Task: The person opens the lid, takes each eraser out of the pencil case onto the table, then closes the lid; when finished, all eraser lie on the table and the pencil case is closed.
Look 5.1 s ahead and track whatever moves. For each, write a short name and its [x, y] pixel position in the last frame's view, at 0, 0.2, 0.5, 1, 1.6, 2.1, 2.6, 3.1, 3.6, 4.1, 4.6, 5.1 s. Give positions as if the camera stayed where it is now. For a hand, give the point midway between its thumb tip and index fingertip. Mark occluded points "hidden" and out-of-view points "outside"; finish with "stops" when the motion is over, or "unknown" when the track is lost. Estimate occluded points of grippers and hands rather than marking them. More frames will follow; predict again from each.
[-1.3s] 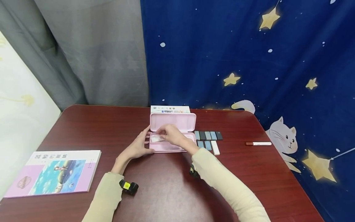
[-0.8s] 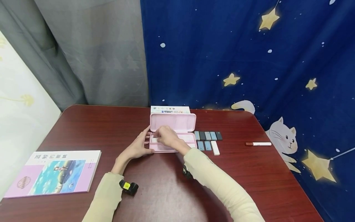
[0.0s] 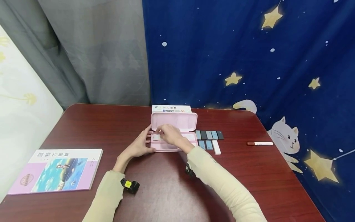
white eraser: [158, 138] [158, 136] [161, 131] [169, 135] [192, 137] [211, 140] [226, 146] stops
right hand: [155, 135] [154, 133] [155, 127] [165, 131] [189, 133] [209, 136] [224, 141] [222, 143] [221, 143] [221, 144] [221, 144] [220, 139]

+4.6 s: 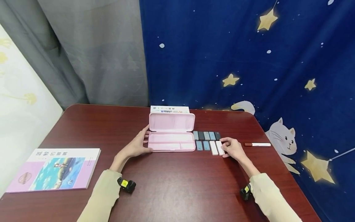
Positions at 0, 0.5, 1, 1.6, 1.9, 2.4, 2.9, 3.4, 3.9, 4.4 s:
pink pencil case: [172, 132] [172, 132] [172, 132] [172, 132] [172, 132] [172, 138] [171, 140] stops
left hand: [148, 138] [148, 136] [146, 132] [146, 133] [147, 133] [147, 135] [146, 136] [157, 141] [166, 143] [165, 143]
right hand: [218, 144] [217, 139] [193, 129] [190, 131] [190, 130] [191, 132] [183, 136] [177, 140] [171, 144] [171, 142]

